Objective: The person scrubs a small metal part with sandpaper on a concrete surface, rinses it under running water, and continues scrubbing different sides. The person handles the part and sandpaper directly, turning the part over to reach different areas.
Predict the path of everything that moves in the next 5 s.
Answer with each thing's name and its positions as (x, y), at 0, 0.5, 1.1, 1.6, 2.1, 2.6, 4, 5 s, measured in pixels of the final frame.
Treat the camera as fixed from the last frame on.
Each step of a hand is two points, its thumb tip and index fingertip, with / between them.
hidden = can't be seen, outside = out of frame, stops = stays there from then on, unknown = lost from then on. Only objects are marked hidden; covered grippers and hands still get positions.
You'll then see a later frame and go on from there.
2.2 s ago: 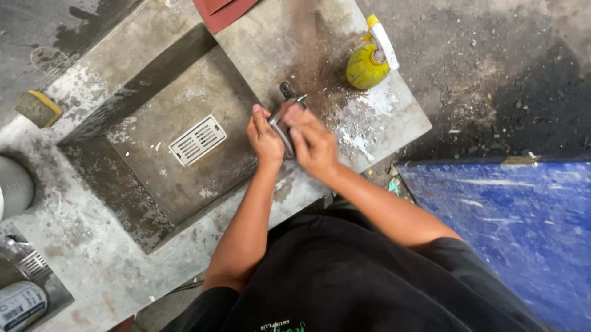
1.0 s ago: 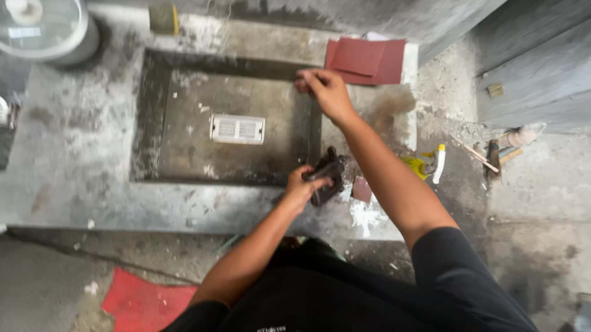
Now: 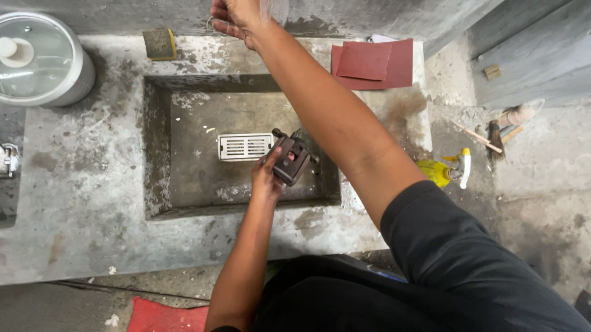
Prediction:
dark metal brake caliper: (292, 158) (294, 103) (305, 111) (299, 110) (306, 106) (292, 114) (288, 101) (293, 108)
left hand: (279, 149)/(281, 146) (282, 83)/(287, 86) (291, 77)/(276, 83) (281, 71)/(281, 85) (309, 100)/(305, 75) (282, 83)/(289, 93) (264, 75)/(250, 80) (270, 72)/(277, 84)
right hand: outside (293, 72)/(296, 66) (330, 77)/(312, 88) (316, 77)/(309, 90) (317, 81)/(309, 90) (320, 88)/(309, 92) (305, 74)/(301, 80) (333, 85)/(301, 95)

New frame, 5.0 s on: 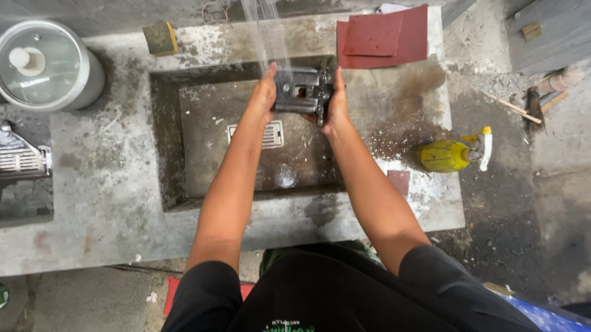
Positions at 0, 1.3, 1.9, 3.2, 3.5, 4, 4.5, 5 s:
dark metal brake caliper: (301, 92) (279, 105) (274, 89) (294, 120) (304, 101) (304, 105) (297, 115) (307, 100)
left hand: (275, 57)/(284, 68) (244, 75)/(259, 73) (237, 67)/(278, 51) (273, 21)/(291, 42) (292, 55)/(301, 60) (295, 50)/(295, 66) (298, 50)/(292, 60) (289, 65)/(303, 61)
right hand: (341, 66)/(308, 79) (271, 17)/(278, 51) (311, 56)/(279, 77) (300, 113)/(299, 105) (308, 100)/(307, 93) (310, 105)/(308, 98) (305, 112)/(303, 104) (314, 99)/(313, 96)

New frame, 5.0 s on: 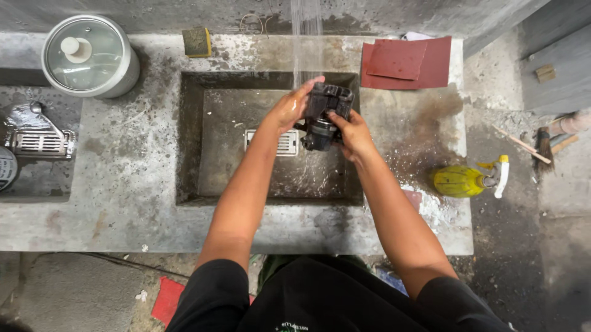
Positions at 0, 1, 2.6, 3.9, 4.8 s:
dark metal brake caliper: (325, 114) (323, 109) (348, 140) (369, 185) (370, 183)
left hand: (312, 79)/(326, 77) (319, 102)/(310, 93) (272, 46)/(253, 27) (358, 203)/(360, 174) (358, 205)/(356, 178)
right hand: (332, 114)/(331, 111) (333, 101)/(327, 97) (361, 134)/(356, 135) (399, 212)/(411, 206) (369, 193)/(372, 177)

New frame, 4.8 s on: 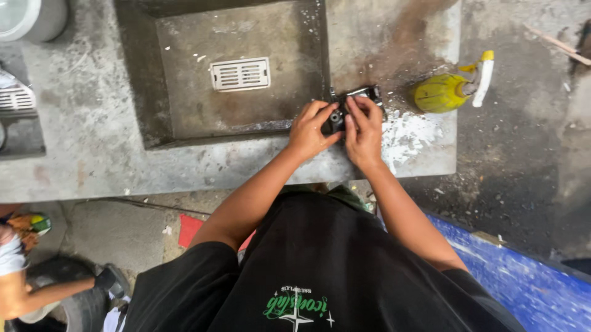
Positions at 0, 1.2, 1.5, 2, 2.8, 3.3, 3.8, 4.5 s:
right hand: (349, 120)/(351, 101) (346, 127)/(345, 107) (346, 127)/(345, 107) (347, 125)/(347, 105) (348, 125)/(347, 106) (344, 123)/(345, 104) (349, 128)/(350, 109) (385, 130)/(385, 115)

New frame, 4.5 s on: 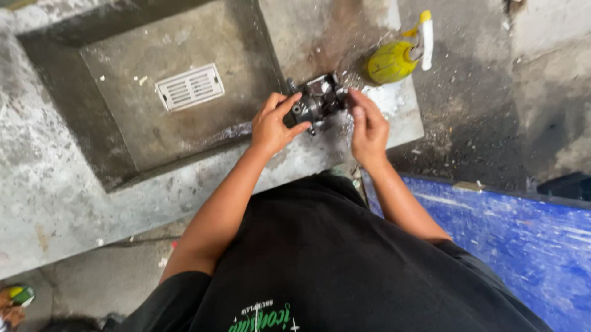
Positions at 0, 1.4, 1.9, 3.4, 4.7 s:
left hand: (308, 126)/(299, 95) (303, 127)/(296, 83) (315, 123)/(307, 86) (312, 121)/(304, 89) (310, 118)/(302, 89)
right hand: (349, 110)/(346, 96) (352, 114)/(350, 103) (341, 117)/(336, 104) (337, 123)/(334, 108) (335, 123)/(334, 108)

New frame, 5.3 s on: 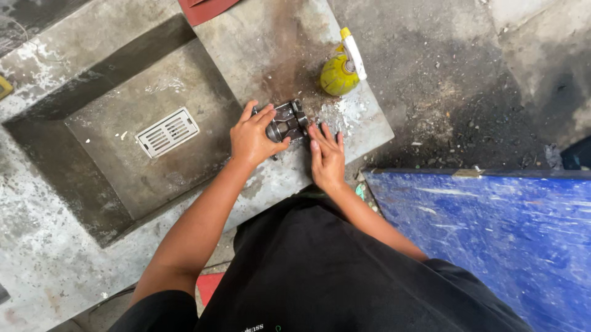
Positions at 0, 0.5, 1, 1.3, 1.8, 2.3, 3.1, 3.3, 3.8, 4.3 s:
right hand: (313, 135)/(308, 123) (303, 114)/(300, 100) (302, 111)/(299, 96) (302, 110)/(298, 94) (301, 108)/(297, 93) (302, 109)/(298, 95) (313, 140)/(309, 126) stops

